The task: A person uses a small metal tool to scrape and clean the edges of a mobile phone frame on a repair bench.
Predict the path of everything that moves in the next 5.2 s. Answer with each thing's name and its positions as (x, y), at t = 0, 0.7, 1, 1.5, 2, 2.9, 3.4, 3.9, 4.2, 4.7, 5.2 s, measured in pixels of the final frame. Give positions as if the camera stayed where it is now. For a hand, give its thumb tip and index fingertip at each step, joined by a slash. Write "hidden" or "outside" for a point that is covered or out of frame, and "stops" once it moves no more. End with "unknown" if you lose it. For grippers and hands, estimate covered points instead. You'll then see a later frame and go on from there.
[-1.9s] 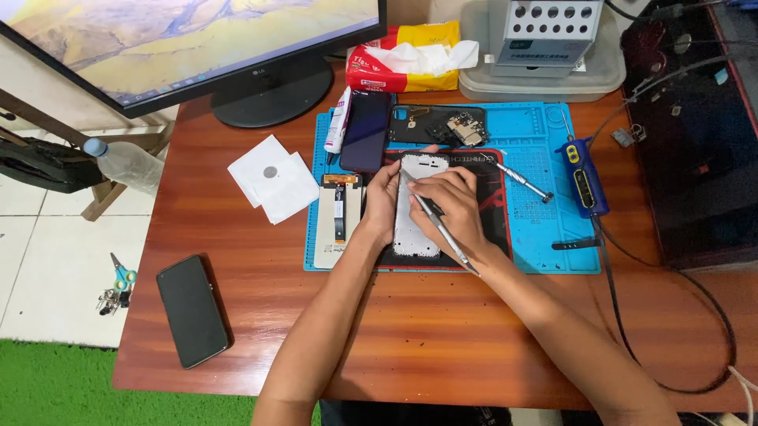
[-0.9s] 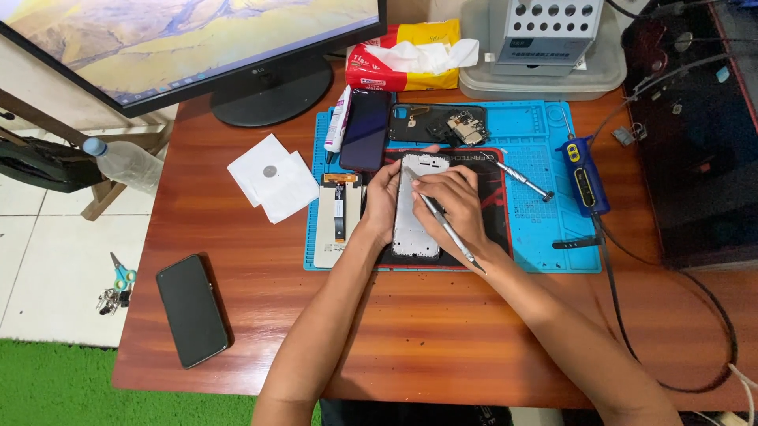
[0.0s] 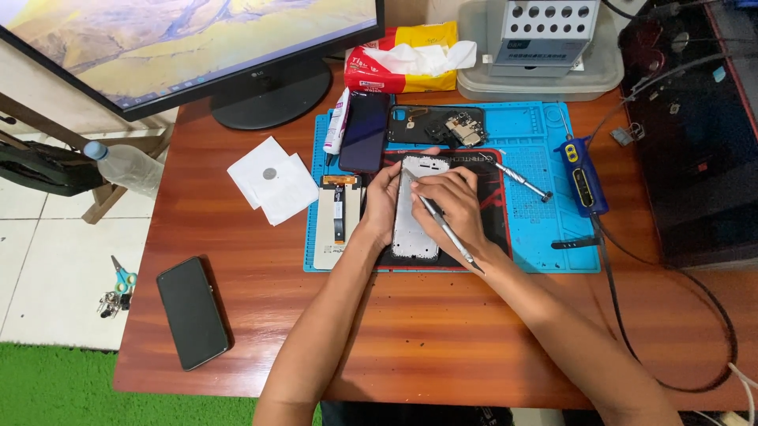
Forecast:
silver phone frame with black edges: (417, 208) (417, 209) (418, 208) (436, 204) (436, 193) (429, 166) (432, 163) (431, 161) (430, 162) (429, 162) (427, 202)
silver metal scraping tool: (444, 224) (444, 224) (447, 218) (453, 211) (463, 207) (455, 207) (456, 208) (455, 210) (457, 215) (450, 216) (448, 227)
left hand: (401, 160)/(419, 167) (401, 159)/(419, 167) (408, 144)/(436, 158) (419, 162)/(436, 137) (428, 163)/(441, 127) (415, 154)/(428, 130) (420, 156)/(431, 132) (415, 154)/(430, 130) (416, 152)/(432, 129) (409, 150)/(428, 128) (396, 153)/(430, 141)
right hand: (414, 193)/(412, 190) (414, 193)/(412, 189) (422, 186)/(419, 180) (427, 175)/(429, 167) (438, 170)/(439, 170) (423, 175)/(425, 164) (426, 180)/(433, 176) (424, 178)/(427, 164) (423, 178)/(425, 168) (420, 180)/(422, 160) (414, 195)/(416, 186)

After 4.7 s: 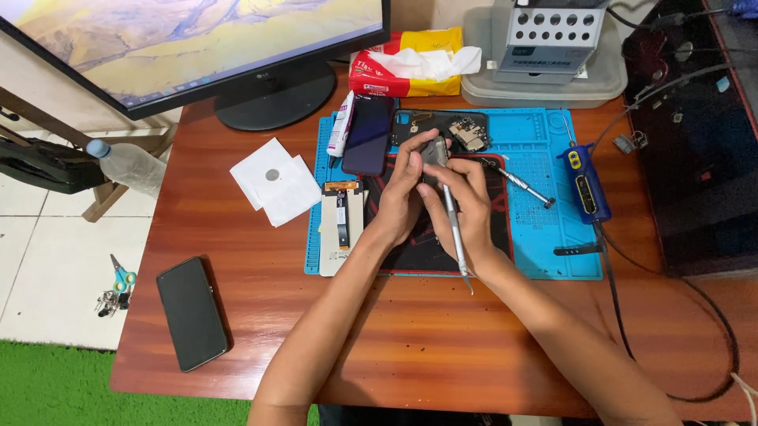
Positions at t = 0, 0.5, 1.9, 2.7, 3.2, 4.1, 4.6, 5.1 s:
silver phone frame with black edges: (434, 166) (430, 206) (428, 208) stops
left hand: (414, 153)/(433, 132) (400, 156)/(434, 145) (400, 161)/(434, 149) (402, 159)/(434, 151) (405, 153)/(430, 153) (408, 161)/(436, 154) (407, 157)/(432, 157) (404, 164)/(428, 159)
right hand: (424, 184)/(427, 164) (417, 198)/(420, 189) (418, 199)/(419, 198) (417, 200)/(414, 199) (418, 197)/(417, 197) stops

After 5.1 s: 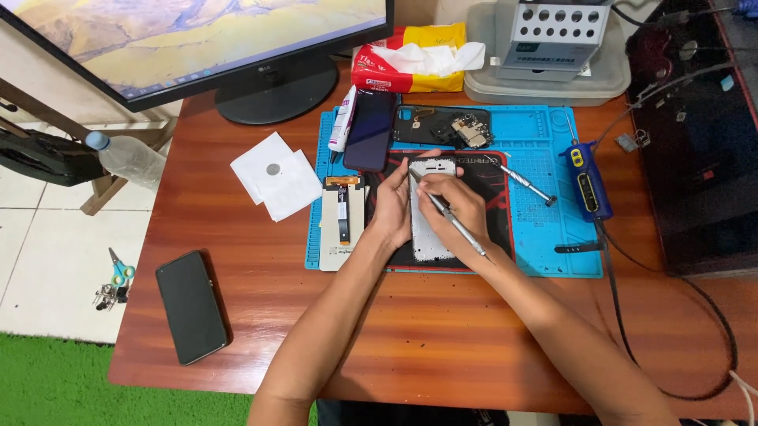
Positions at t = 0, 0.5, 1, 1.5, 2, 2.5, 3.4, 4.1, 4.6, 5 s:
silver phone frame with black edges: (431, 209) (433, 205) (445, 201) (434, 200) (438, 206) (440, 206) (439, 205) (442, 202) (442, 201) (430, 197)
silver metal scraping tool: (451, 219) (474, 206) (492, 194) (445, 221) (439, 224) (448, 222) (464, 215) (470, 209) (471, 209) (470, 196)
left hand: (406, 160)/(430, 155) (403, 156)/(430, 144) (407, 152)/(442, 141) (394, 161)/(433, 138) (399, 158)/(439, 159) (401, 160)/(438, 157) (398, 156)/(431, 158) (399, 170)/(436, 144) (400, 171)/(434, 143) (384, 164)/(414, 140)
right hand: (421, 190)/(422, 191) (453, 163)/(449, 159) (458, 157)/(466, 152) (421, 193)/(420, 183) (416, 192)/(413, 187) (419, 188)/(418, 186) (438, 176)/(438, 175) (445, 170)/(446, 168) (446, 168)/(447, 167) (440, 170)/(443, 169)

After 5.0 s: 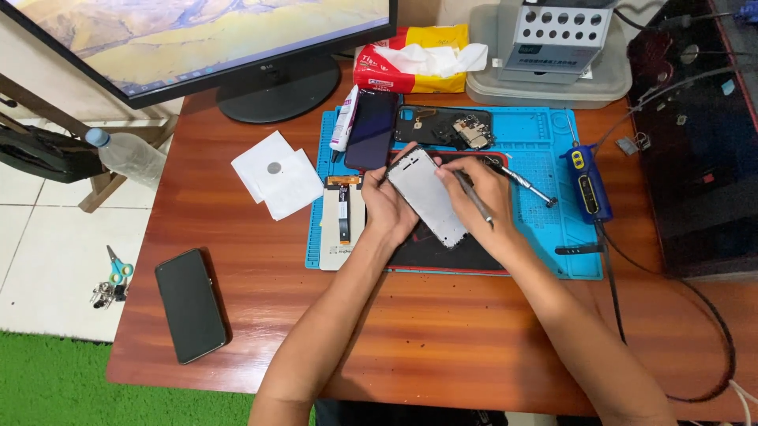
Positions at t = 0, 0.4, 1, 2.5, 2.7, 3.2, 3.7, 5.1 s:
silver phone frame with black edges: (431, 198) (468, 187) (452, 199) (447, 178) stops
silver metal scraping tool: (471, 196) (506, 178) (478, 192) (470, 201) (474, 196) (490, 180) (490, 182) (476, 199)
left hand: (386, 164)/(416, 140) (397, 158)/(429, 158) (422, 162)/(461, 176) (423, 158)/(442, 158) (423, 167)/(448, 146) (426, 150)/(446, 135) (434, 141)/(447, 136) (439, 139)/(453, 147)
right hand: (442, 171)/(444, 170) (470, 157)/(464, 147) (447, 170)/(442, 160) (427, 211)/(422, 201) (429, 205)/(427, 194) (446, 184)/(439, 174) (453, 176)/(443, 170) (432, 209)/(437, 198)

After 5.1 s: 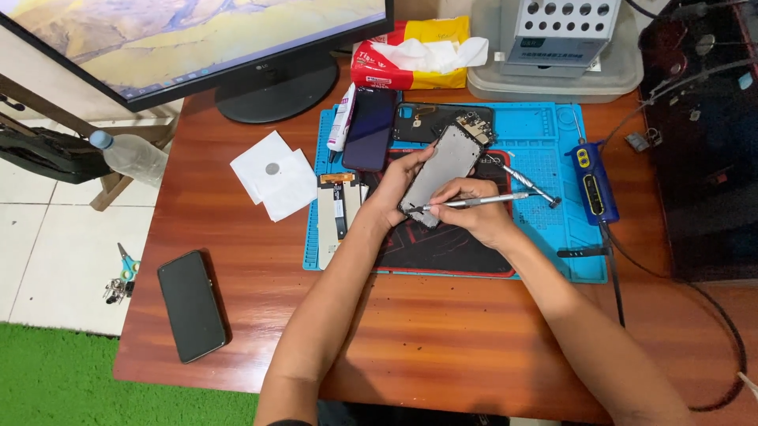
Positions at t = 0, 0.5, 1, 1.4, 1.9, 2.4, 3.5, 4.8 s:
silver phone frame with black edges: (441, 175) (441, 175) (442, 175) (442, 174) (442, 175) (443, 175) (430, 163) (425, 160)
silver metal scraping tool: (474, 201) (468, 199) (474, 201) (472, 201) (475, 204) (484, 202) (487, 187) (465, 196)
left hand: (435, 140)/(450, 147) (432, 140)/(450, 154) (434, 145)/(447, 145) (433, 144)/(448, 147) (435, 149)/(446, 141) (435, 150)/(444, 139) (410, 145)/(420, 127) (410, 129)/(439, 132)
right hand: (429, 211)/(434, 200) (428, 211)/(431, 200) (431, 211)/(438, 202) (429, 212)/(436, 202) (435, 217)/(443, 210) (443, 224)/(450, 214) (443, 200)/(449, 192) (422, 202)/(426, 196)

